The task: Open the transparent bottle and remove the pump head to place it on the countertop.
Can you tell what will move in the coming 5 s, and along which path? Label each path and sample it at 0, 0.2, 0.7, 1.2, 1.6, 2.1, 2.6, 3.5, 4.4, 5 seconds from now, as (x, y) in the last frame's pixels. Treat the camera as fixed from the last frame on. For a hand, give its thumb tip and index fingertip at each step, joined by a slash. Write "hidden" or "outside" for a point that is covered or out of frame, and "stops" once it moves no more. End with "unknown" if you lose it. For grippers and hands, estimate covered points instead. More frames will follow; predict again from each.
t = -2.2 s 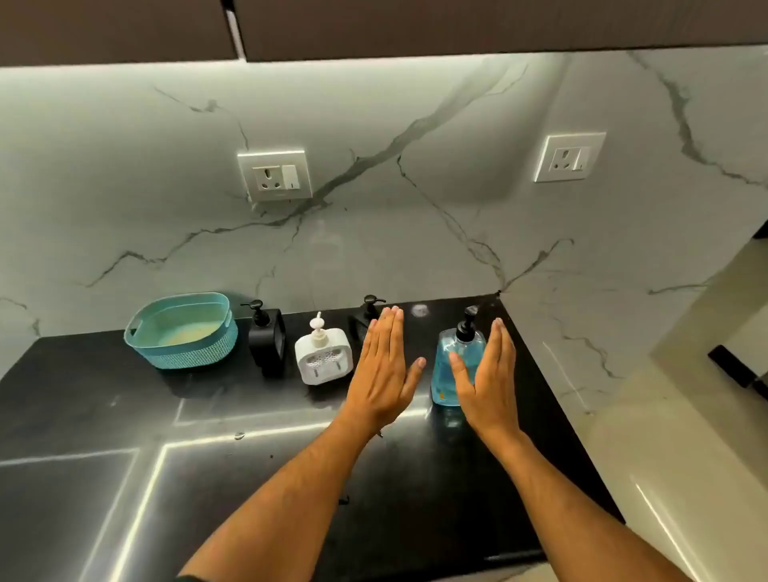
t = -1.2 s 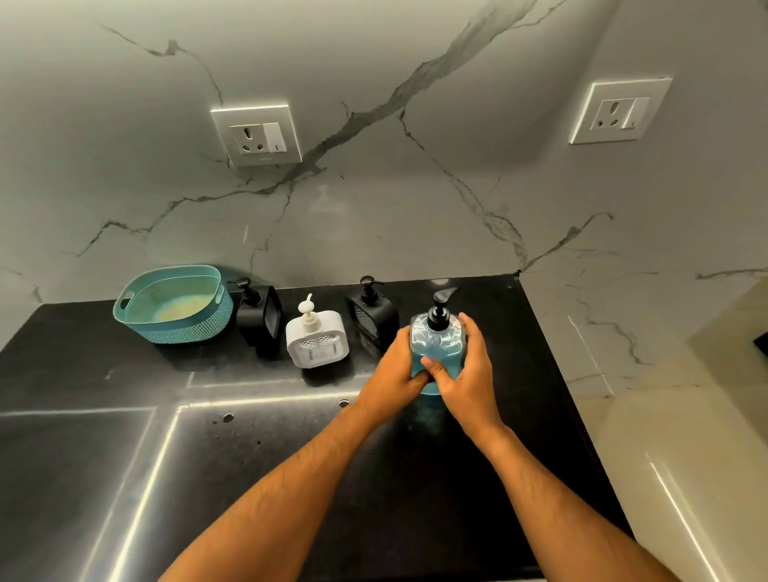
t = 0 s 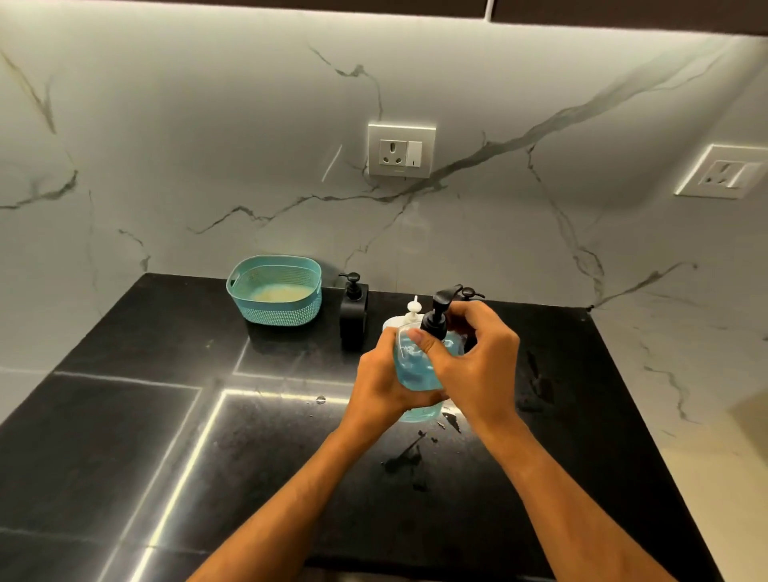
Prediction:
transparent bottle of blue liquid: (422, 370) (434, 369) (436, 376) (434, 379) (436, 379) (447, 374) (456, 366) (469, 369) (470, 374) (483, 371)
black pump head with tube: (436, 320) (452, 319) (449, 319) (443, 324) (449, 326) (464, 317) (473, 311) (516, 273) (556, 251) (601, 249)
left hand: (450, 388)/(415, 338) (463, 384)/(429, 332) (461, 395)/(423, 341) (462, 397)/(425, 340) (463, 395)/(427, 339) (475, 389)/(438, 338) (482, 384)/(446, 334) (490, 390)/(457, 342) (489, 396)/(459, 350) (504, 394)/(474, 347)
right hand: (412, 330)/(438, 313) (429, 326)/(446, 308) (433, 334)/(455, 313) (434, 338)/(444, 295) (436, 342)/(453, 282) (432, 329)/(498, 264) (462, 322)/(478, 292) (490, 279)/(515, 253) (532, 253)/(554, 233) (575, 247)/(598, 230)

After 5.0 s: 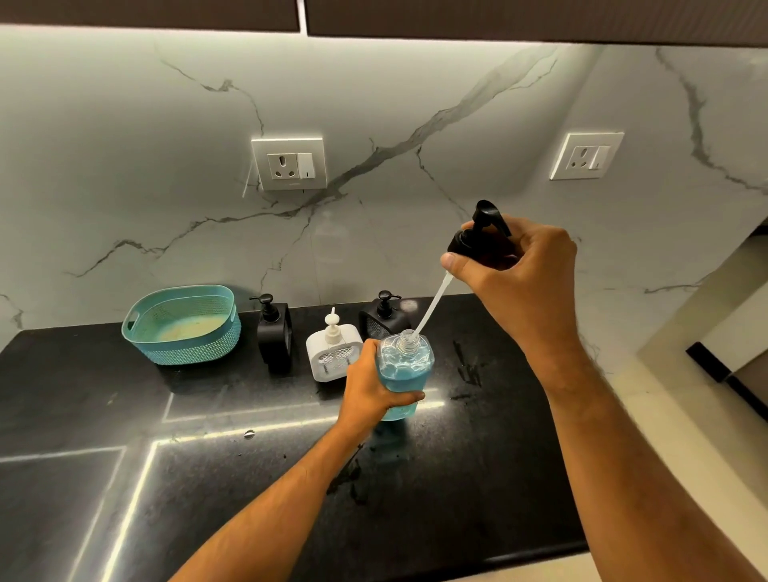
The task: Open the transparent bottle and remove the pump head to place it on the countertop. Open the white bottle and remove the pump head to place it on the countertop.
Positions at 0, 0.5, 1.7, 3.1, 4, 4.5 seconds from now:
transparent bottle of blue liquid: (403, 372) (410, 367) (436, 360) stops
black pump head with tube: (469, 244) (525, 238) (508, 412) (494, 418) stops
left hand: (426, 390)/(392, 350) (432, 385)/(398, 346) (464, 376)/(424, 351) (452, 387)/(427, 339) (432, 400)/(401, 349) (347, 397)/(311, 352)
right hand: (445, 244)/(464, 226) (505, 233)/(532, 227) (496, 411)/(509, 402) (479, 423)/(498, 403) (474, 412)/(506, 391) (371, 406)/(391, 374)

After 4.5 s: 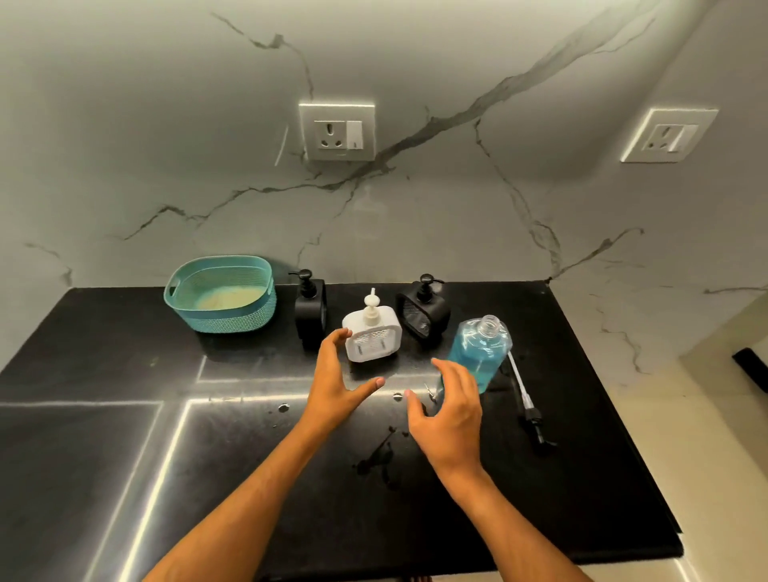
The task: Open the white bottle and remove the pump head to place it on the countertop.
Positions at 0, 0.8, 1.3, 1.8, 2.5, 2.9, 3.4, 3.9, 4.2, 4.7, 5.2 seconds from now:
white square bottle: (372, 335) (370, 335) (358, 375) (359, 402) (358, 394) (359, 395) (362, 395) (363, 397) (367, 399) (374, 397) (367, 389)
white pump head with tube: (372, 313) (370, 316) (367, 357) (372, 377) (370, 375) (373, 378) (378, 376) (380, 382) (386, 379) (401, 355) (419, 346)
left hand: (384, 382)/(349, 332) (365, 349)/(353, 320) (364, 390)/(345, 366) (374, 418)/(352, 389) (376, 410)/(355, 380) (375, 411)/(357, 382) (379, 409)/(360, 380) (381, 411)/(362, 383) (386, 415)/(363, 383) (380, 412)/(359, 382) (372, 402)/(348, 379)
right hand: (409, 394)/(433, 363) (378, 351)/(396, 322) (356, 369)/(378, 346) (355, 385)/(372, 364) (368, 391)/(370, 344) (369, 396)/(377, 326) (364, 378)/(390, 323) (371, 396)/(384, 318) (376, 391)/(386, 320) (400, 353)/(409, 296) (403, 346)/(427, 295)

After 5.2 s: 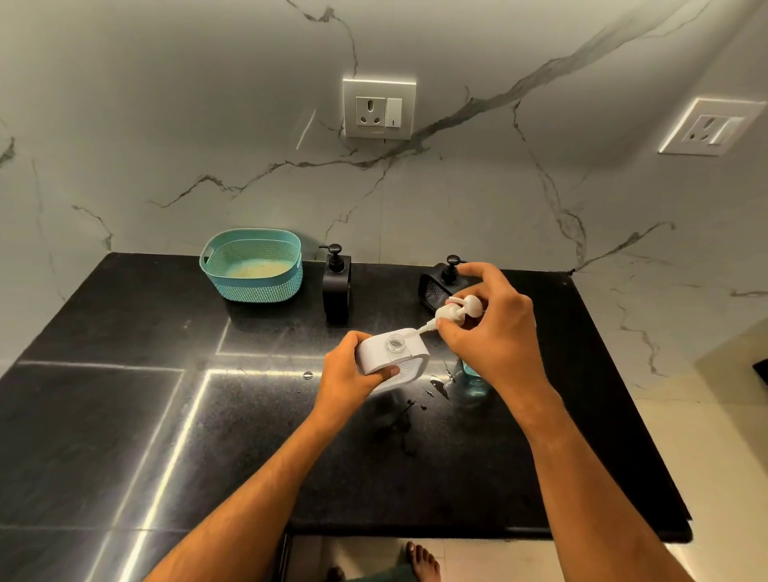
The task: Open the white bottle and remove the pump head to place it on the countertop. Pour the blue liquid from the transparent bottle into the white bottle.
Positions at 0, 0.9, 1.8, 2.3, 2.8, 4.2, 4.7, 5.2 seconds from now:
white square bottle: (392, 359) (377, 364) (383, 370) (384, 373) (383, 375) (384, 371) (384, 372) (385, 359)
white pump head with tube: (452, 313) (488, 411) (492, 422) (486, 425) stops
left hand: (396, 372)/(374, 348) (398, 378)/(358, 371) (401, 393)/(364, 363) (415, 405)/(368, 357) (411, 411)/(370, 356) (403, 411)/(380, 336) (403, 416)/(381, 337) (409, 394)/(379, 328)
right hand: (436, 314)/(462, 267) (477, 413)/(486, 405) (481, 431)/(496, 408) (470, 421)/(498, 398) (468, 420)/(495, 399) (483, 362)/(508, 315) (484, 360)/(502, 321) (475, 346)/(500, 312)

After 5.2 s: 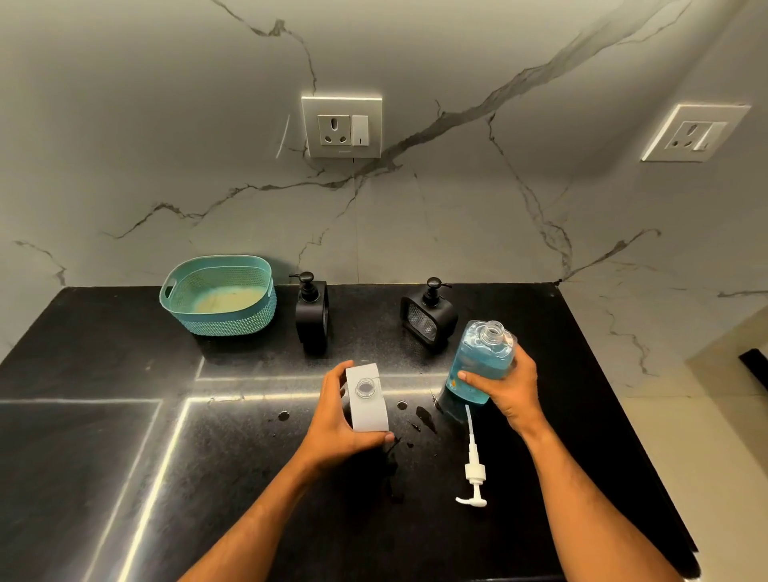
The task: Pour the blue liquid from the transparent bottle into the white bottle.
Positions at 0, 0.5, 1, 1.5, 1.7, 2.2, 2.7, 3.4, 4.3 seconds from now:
transparent bottle of blue liquid: (481, 361) (489, 333) (473, 335) (470, 342) (471, 343) (474, 344) (485, 345) (493, 343) (501, 343)
white square bottle: (365, 400) (384, 375) (402, 365) (406, 367) (408, 365) (408, 366) (411, 368) (413, 368) (416, 371)
left hand: (392, 438)/(357, 364) (421, 413)/(371, 334) (440, 404)/(386, 320) (446, 406)/(392, 322) (448, 404)/(393, 321) (448, 404)/(393, 322) (450, 408)/(395, 325) (453, 410)/(401, 326) (456, 414)/(404, 327)
right hand: (461, 378)/(486, 338) (461, 347)/(494, 307) (450, 352)/(481, 308) (457, 360)/(483, 312) (461, 360)/(483, 311) (468, 358)/(490, 310) (470, 360)/(490, 310) (480, 357)/(496, 308) (487, 355)/(501, 307)

